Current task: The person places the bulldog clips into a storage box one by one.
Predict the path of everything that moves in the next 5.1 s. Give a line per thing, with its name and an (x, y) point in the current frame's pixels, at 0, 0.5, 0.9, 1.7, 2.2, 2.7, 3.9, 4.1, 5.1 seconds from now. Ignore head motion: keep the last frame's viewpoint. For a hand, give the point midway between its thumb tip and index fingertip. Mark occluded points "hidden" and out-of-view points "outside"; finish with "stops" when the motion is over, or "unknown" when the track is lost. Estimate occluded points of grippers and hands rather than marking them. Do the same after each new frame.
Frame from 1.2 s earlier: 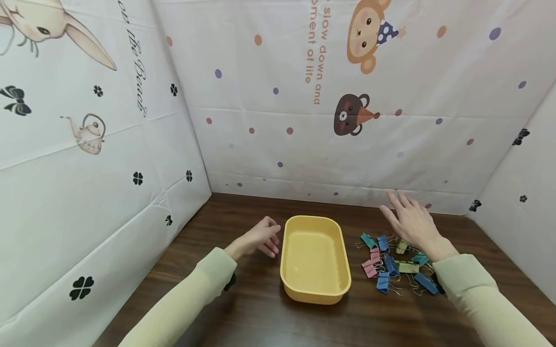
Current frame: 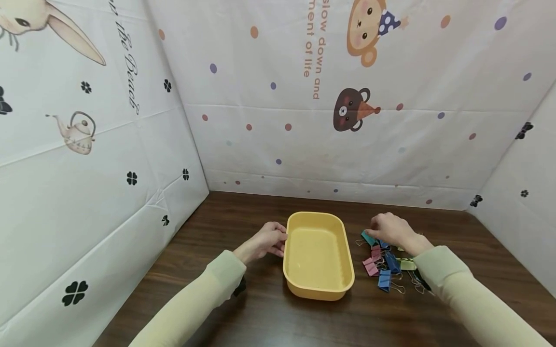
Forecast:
teal binder clip: (368, 237) (367, 238) (368, 239) (360, 225) (355, 218) (342, 216) (320, 232) (319, 233) (317, 240)
right hand: (372, 235) (372, 236) (375, 232) (368, 221) (363, 213) (348, 209) (327, 225) (326, 226) (352, 209)

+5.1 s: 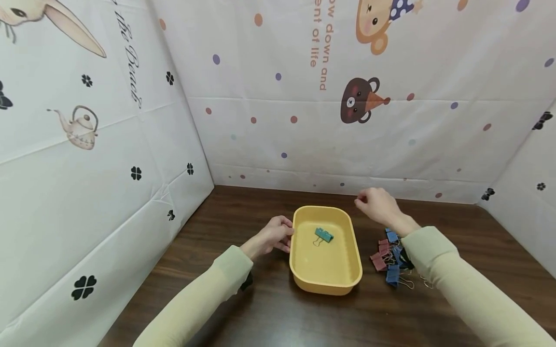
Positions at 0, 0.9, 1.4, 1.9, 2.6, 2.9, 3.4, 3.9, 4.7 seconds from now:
blue binder clip: (392, 235) (392, 235) (392, 236) (387, 235) (381, 229) (376, 225) (365, 219) (350, 217) (327, 228)
right hand: (360, 204) (410, 224) (411, 228) (400, 226) (394, 219) (388, 216) (375, 210) (362, 205) (335, 218)

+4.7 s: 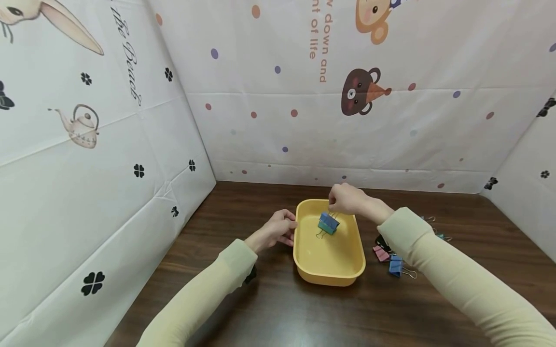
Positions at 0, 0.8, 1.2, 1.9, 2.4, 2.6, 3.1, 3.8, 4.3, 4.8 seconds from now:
blue binder clip: (329, 222) (317, 231) (314, 231) (312, 243) stops
right hand: (337, 211) (325, 220) (321, 220) (348, 209) (377, 214) (383, 220) (388, 225) (391, 237) (392, 243) (385, 234)

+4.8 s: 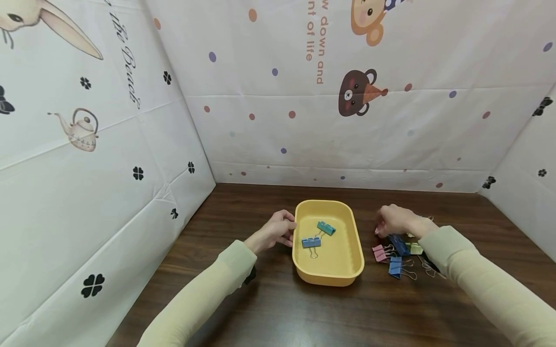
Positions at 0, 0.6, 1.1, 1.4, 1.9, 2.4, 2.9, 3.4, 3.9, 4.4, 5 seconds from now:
pink binder clip: (380, 230) (370, 213) (353, 207) (343, 209) (332, 222) (331, 232) (329, 242) stops
right hand: (383, 233) (372, 216) (353, 210) (343, 213) (333, 226) (330, 236) (342, 221) (366, 226) (381, 255) (384, 256) (383, 250)

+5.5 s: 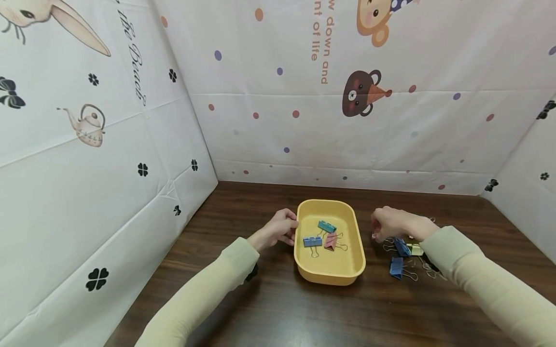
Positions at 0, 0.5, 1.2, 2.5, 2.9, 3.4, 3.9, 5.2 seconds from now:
pink binder clip: (375, 232) (369, 222) (349, 213) (324, 224) (321, 231) stops
right hand: (380, 238) (373, 228) (350, 218) (324, 230) (334, 222) (364, 222) (384, 252) (395, 262)

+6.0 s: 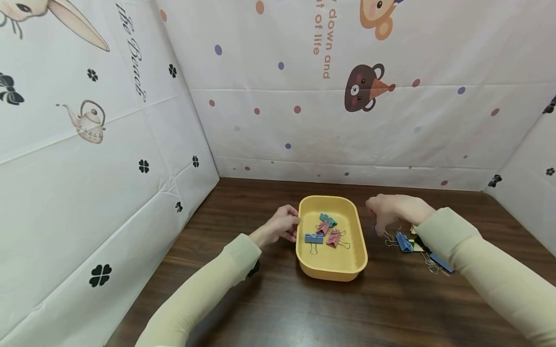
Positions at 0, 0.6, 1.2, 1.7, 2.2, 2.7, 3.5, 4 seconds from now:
blue binder clip: (372, 233) (351, 214) (333, 221) (324, 228) (326, 242) stops
right hand: (380, 227) (354, 217) (336, 224) (329, 231) (326, 236) (344, 213) (390, 226) (402, 235)

